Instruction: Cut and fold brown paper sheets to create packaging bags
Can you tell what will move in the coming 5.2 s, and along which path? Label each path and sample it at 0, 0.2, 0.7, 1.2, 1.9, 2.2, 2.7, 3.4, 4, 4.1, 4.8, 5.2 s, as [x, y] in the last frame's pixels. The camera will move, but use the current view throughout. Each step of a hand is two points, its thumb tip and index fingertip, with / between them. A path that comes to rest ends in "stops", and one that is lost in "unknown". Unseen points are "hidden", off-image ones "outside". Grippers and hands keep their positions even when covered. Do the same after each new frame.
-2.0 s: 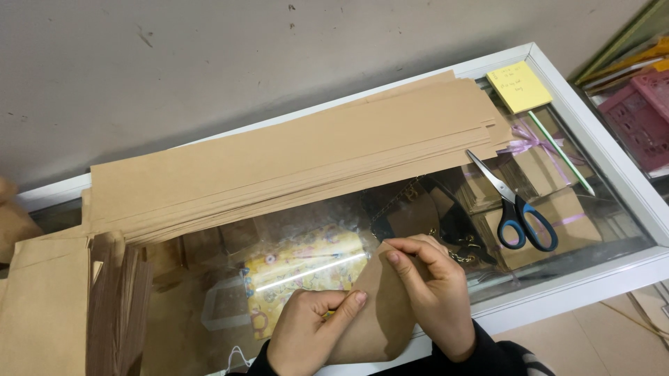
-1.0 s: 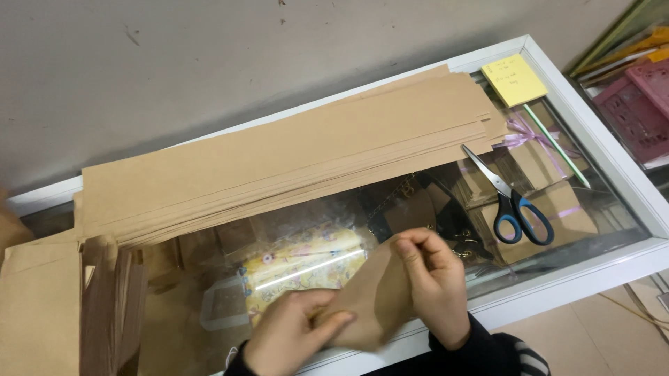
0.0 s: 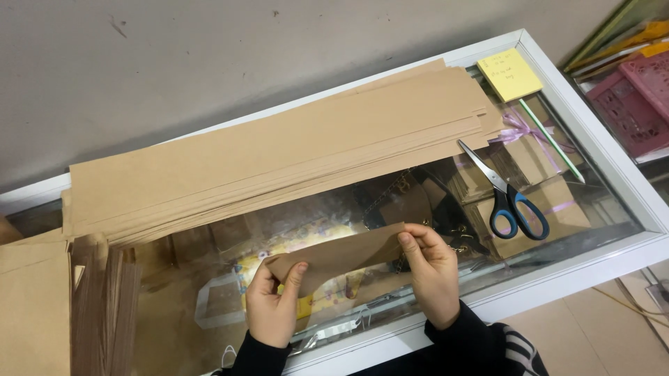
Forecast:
small folded brown paper sheet: [340, 256] [340, 260] [342, 261] [341, 261] [337, 264] [333, 265] [326, 270] [321, 276] [317, 284] [315, 303] [360, 252] [350, 319]
left hand: [301, 267]/[296, 263] [303, 265]/[298, 266] [302, 264]/[303, 261] [304, 265]/[303, 259] [277, 254]/[280, 267] [268, 257]/[269, 244] [255, 250]/[271, 274] [250, 249]/[253, 244] [291, 279]/[287, 271] [298, 290]/[302, 273] [248, 287]/[257, 282] [250, 285]/[261, 281]
right hand: [404, 237]/[399, 230] [398, 237]/[393, 226] [399, 239]/[398, 225] [398, 239]/[396, 226] [398, 243]/[399, 238] [391, 244]/[391, 239] [384, 248]/[384, 244] [374, 252]/[375, 251] [337, 278]/[334, 252] [311, 284]/[310, 265] [402, 229]/[404, 237] [387, 257]/[382, 256]

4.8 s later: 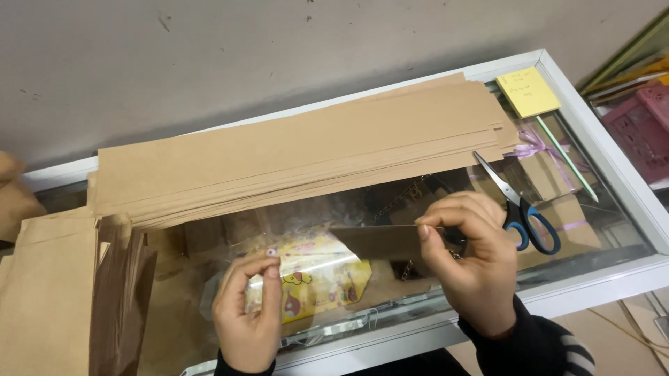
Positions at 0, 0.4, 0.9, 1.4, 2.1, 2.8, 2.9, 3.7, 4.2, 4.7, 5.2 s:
small folded brown paper sheet: [382, 242] [366, 307] [346, 287] [324, 291] [338, 309] [333, 268] [331, 262] [348, 269] [348, 262] [296, 228] [295, 209]
left hand: [270, 269]/[278, 266] [272, 268]/[282, 265] [321, 280]/[302, 315] [277, 253]/[293, 249] [301, 266]/[301, 265] [294, 244]/[296, 243] [289, 241]/[290, 239] [289, 250]/[282, 263] [332, 261]/[333, 265] [291, 237]/[300, 232] [306, 222]/[308, 229]
right hand: [424, 222]/[425, 231] [405, 250]/[400, 249] [392, 263]/[388, 263] [371, 290]/[366, 260] [377, 299]/[367, 300] [385, 275]/[367, 262] [374, 281]/[373, 250] [408, 238]/[408, 256] [397, 218]/[364, 207] [509, 222]/[515, 205] [511, 240]/[527, 212]

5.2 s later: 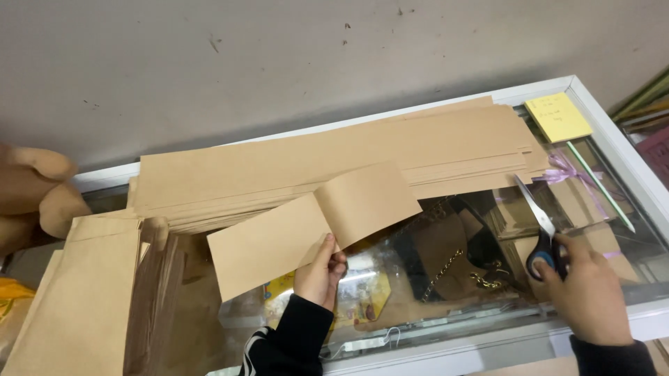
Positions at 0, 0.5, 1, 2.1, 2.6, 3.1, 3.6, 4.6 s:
black and blue scissors: [546, 230] [417, 312] [363, 297] [351, 281] [351, 279] [353, 280] [351, 280] [342, 268]
left hand: [332, 235]/[333, 242] [319, 231]/[340, 235] [319, 239]/[325, 231] [323, 237]/[336, 269] [322, 237]/[341, 254] [321, 237]/[355, 254] stops
right hand: [540, 265]/[558, 237] [433, 360]/[419, 312] [380, 315]/[370, 297] [370, 303]/[364, 278] [370, 307]/[365, 280] [368, 312]/[366, 281] [367, 315]/[363, 283] [356, 294]/[354, 270]

